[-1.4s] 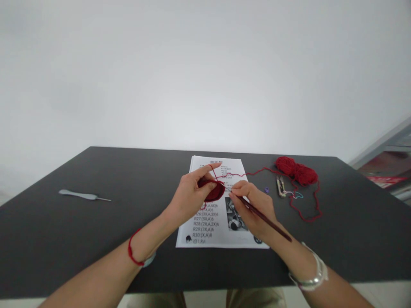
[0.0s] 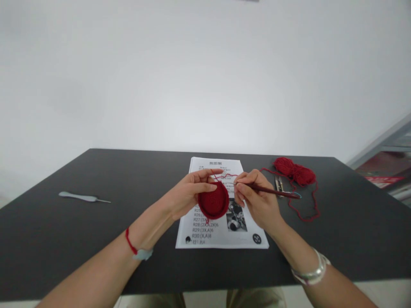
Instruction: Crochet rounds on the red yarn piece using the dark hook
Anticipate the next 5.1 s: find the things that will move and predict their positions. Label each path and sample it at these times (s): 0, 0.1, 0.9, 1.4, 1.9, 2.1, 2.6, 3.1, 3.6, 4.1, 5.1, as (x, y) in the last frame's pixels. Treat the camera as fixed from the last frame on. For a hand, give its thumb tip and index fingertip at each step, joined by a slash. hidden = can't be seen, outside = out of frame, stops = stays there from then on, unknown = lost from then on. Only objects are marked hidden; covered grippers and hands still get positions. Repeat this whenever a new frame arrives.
round red crochet piece: (213, 200) (212, 202) (217, 200) (214, 201) (215, 198) (217, 195) (218, 201) (215, 195) (216, 198) (218, 206) (205, 209)
dark brown crochet hook: (265, 190) (266, 191) (252, 188) (261, 188) (264, 210) (252, 216) (242, 225) (263, 190) (256, 186) (244, 226) (261, 186)
left hand: (221, 189)/(225, 173) (220, 190)/(225, 174) (223, 193)/(226, 178) (222, 192)/(225, 177) (223, 190)/(226, 176) (223, 192)/(229, 178) (229, 191)/(227, 178) (220, 187)/(222, 166) (223, 189)/(224, 168) (229, 193)/(229, 173) (217, 201)/(229, 184)
right hand: (236, 186)/(242, 188) (238, 187)/(244, 188) (236, 185)/(241, 188) (239, 186)/(247, 192) (233, 194)/(236, 199) (227, 197)/(227, 203) (227, 198)/(222, 205) (238, 184)/(242, 192) (237, 183)/(243, 189) (226, 199)/(223, 203) (244, 190)/(250, 191)

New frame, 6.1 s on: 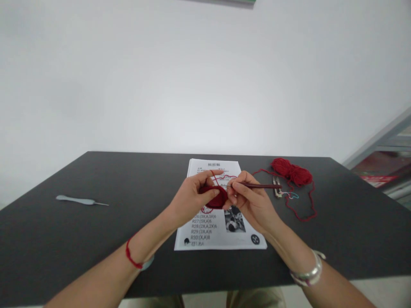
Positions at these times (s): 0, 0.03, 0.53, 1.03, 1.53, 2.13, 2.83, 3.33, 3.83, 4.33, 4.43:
round red crochet piece: (216, 198) (216, 199) (212, 198) (211, 198) (214, 200) (214, 196) (210, 191) (210, 193) (211, 192) (215, 205) (215, 205)
dark brown crochet hook: (252, 187) (253, 187) (252, 185) (261, 197) (243, 215) (251, 214) (258, 206) (254, 199) (246, 184) (241, 221) (254, 205)
left hand: (222, 192)/(224, 183) (223, 192)/(225, 181) (219, 189)/(221, 177) (219, 187)/(218, 176) (223, 192)/(222, 177) (219, 189)/(219, 169) (212, 187)/(220, 171) (211, 188)/(220, 173) (216, 186)/(217, 168) (225, 191)/(225, 174) (223, 192)/(224, 175)
right hand: (234, 181)/(238, 186) (234, 182)/(238, 186) (236, 182)/(241, 187) (233, 189)/(236, 193) (224, 198)/(223, 204) (226, 197)/(226, 202) (229, 195)/(231, 200) (229, 193)/(233, 201) (232, 182)/(238, 188) (224, 199)/(222, 205) (227, 193)/(229, 198)

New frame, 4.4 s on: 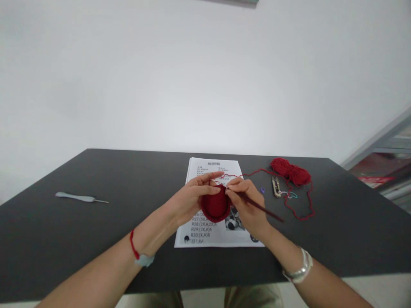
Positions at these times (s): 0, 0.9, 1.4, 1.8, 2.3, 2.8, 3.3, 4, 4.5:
round red crochet piece: (216, 204) (206, 205) (201, 210) (215, 203) (215, 201) (216, 201) (215, 201) (215, 203) (219, 204)
dark brown crochet hook: (254, 204) (258, 187) (259, 188) (250, 186) (262, 190) (250, 185) (248, 185) (254, 196) (250, 192)
left hand: (223, 191)/(225, 174) (217, 195)/(225, 179) (214, 202)/(225, 188) (223, 194)/(225, 178) (222, 191)/(224, 177) (223, 190)/(224, 174) (223, 190)/(221, 168) (225, 192)/(224, 172) (229, 195)/(226, 176)
right hand: (228, 192)/(230, 197) (236, 188)/(244, 189) (239, 193)/(246, 194) (232, 184)/(239, 188) (237, 186)/(244, 191) (235, 180)/(242, 186) (233, 182)/(239, 186) (227, 189)/(230, 189) (227, 191)/(231, 188)

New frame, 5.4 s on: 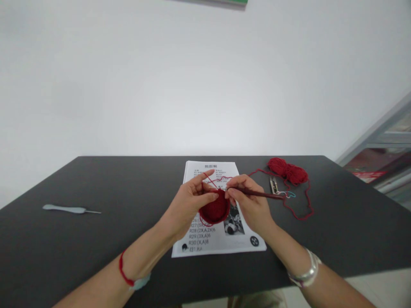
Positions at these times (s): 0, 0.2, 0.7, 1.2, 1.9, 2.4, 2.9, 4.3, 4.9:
round red crochet piece: (215, 207) (213, 207) (212, 205) (211, 206) (209, 198) (208, 193) (211, 199) (200, 215) (196, 218)
dark brown crochet hook: (253, 192) (253, 189) (261, 204) (244, 223) (254, 200) (255, 201) (245, 192) (258, 196) (260, 199)
left hand: (221, 194)/(215, 170) (221, 194)/(215, 170) (219, 193)/(214, 171) (221, 195)/(215, 174) (215, 189)/(210, 166) (210, 190)/(215, 169) (215, 191)/(214, 170) (212, 203)/(221, 183) (208, 205)/(219, 187)
right hand: (229, 189)/(230, 188) (231, 190)/(236, 192) (231, 196)/(236, 201) (223, 202)/(219, 210) (227, 193)/(231, 196) (228, 194)/(231, 199) (228, 190)/(232, 194) (235, 200)/(240, 199) (233, 204)/(239, 204)

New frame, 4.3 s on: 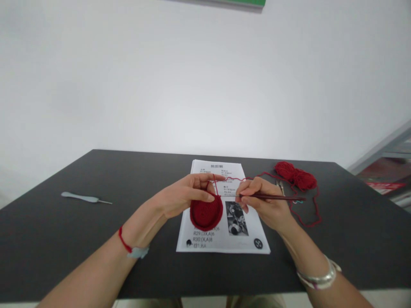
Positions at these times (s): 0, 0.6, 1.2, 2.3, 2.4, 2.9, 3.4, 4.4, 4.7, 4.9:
round red crochet piece: (206, 211) (202, 214) (206, 210) (212, 197) (212, 198) (219, 204) (217, 201) (210, 199) (210, 199) (210, 203)
dark brown crochet hook: (266, 197) (267, 200) (259, 192) (253, 186) (254, 188) (253, 206) (264, 195) (243, 230) (241, 225) (241, 224)
left hand: (219, 201)/(228, 182) (215, 202)/(226, 186) (219, 202)/(227, 185) (218, 185)/(215, 167) (218, 186)/(214, 166) (224, 189)/(221, 173) (224, 187)/(218, 167) (214, 191)/(206, 172) (215, 192)/(208, 173) (218, 193)/(208, 174)
right hand: (242, 200)/(247, 199) (240, 203)/(245, 203) (243, 194)/(247, 195) (228, 186)/(232, 185) (229, 186)/(233, 185) (230, 194)/(230, 197) (234, 192)/(238, 194) (222, 207)/(218, 212) (220, 206)/(217, 209) (220, 203)/(217, 209)

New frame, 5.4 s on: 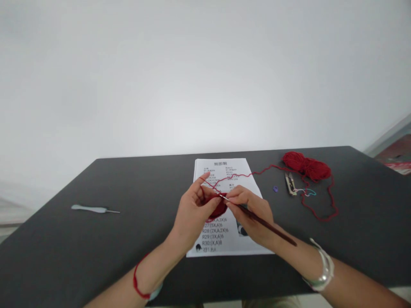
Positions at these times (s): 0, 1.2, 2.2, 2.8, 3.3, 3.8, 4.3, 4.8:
round red crochet piece: (215, 206) (225, 220) (219, 213) (215, 205) (218, 214) (213, 204) (210, 202) (220, 211)
dark brown crochet hook: (260, 221) (254, 185) (261, 193) (255, 225) (254, 231) (256, 210) (260, 202) (248, 236)
left hand: (223, 197)/(210, 173) (231, 209)/(227, 186) (222, 200)/(211, 176) (219, 196)/(206, 173) (225, 201)/(217, 177) (217, 193)/(202, 167) (214, 195)/(211, 170) (228, 201)/(219, 176)
right hand: (229, 203)/(230, 210) (235, 176)/(242, 194) (232, 196)/(239, 197) (228, 206)/(227, 214) (227, 211)/(221, 219) (228, 199)/(231, 203) (229, 197)/(235, 200) (228, 208)/(225, 218)

